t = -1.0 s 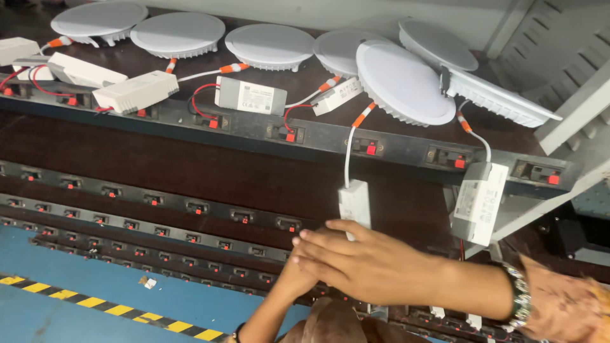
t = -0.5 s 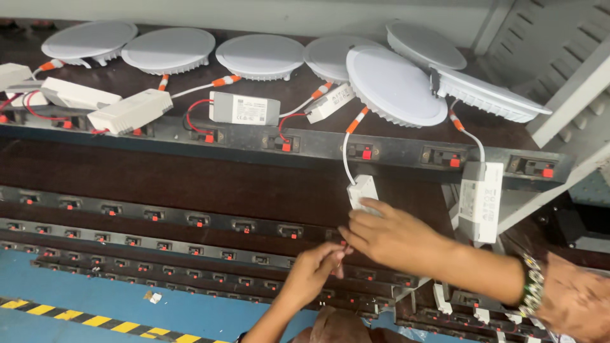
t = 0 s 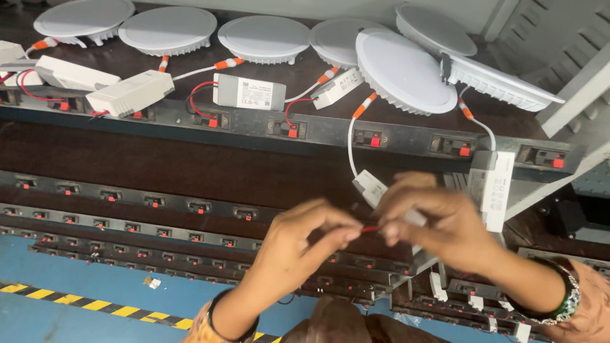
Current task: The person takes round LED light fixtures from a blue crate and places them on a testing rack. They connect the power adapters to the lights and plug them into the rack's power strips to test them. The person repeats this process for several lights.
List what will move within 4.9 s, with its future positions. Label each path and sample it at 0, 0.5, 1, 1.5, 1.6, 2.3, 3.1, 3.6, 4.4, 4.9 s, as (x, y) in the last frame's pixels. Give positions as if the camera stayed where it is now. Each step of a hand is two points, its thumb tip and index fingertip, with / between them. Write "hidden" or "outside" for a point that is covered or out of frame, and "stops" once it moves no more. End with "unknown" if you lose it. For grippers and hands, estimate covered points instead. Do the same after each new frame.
white power adapter with red and black wires: (377, 194) (391, 180) (386, 176) (385, 174) (385, 174) (380, 175) (373, 176) (365, 178) (357, 176) (352, 175)
left hand: (355, 235)/(356, 226) (366, 179)/(362, 151) (380, 192)/(367, 150) (379, 193)/(369, 153) (380, 193)/(370, 153) (377, 196)/(371, 154) (372, 194)/(364, 147) (370, 199)/(366, 148) (366, 198)/(365, 150) (373, 265)/(366, 239)
right hand: (385, 233)/(386, 230) (422, 152)/(431, 150) (399, 150)/(409, 145) (391, 149)/(403, 141) (391, 148)/(405, 141) (389, 146)/(406, 144) (443, 183)/(439, 183) (389, 144)/(394, 144) (378, 142)/(387, 144) (600, 211)/(603, 215)

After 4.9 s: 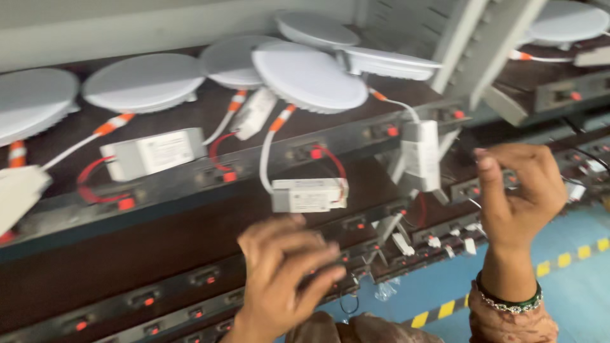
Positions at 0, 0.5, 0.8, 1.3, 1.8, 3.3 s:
white power adapter with red and black wires: (421, 154) (421, 154) (396, 157) (415, 146) (433, 123) (433, 109)
left hand: (348, 273)/(334, 252) (394, 222)/(385, 232) (400, 225)/(400, 219) (373, 229)/(370, 224) (379, 184)/(371, 166) (373, 180)/(369, 141)
right hand: (480, 157)/(482, 159) (461, 214)/(463, 203) (447, 215)/(448, 209) (399, 208)/(395, 206) (406, 167)/(411, 160) (390, 143)/(401, 146)

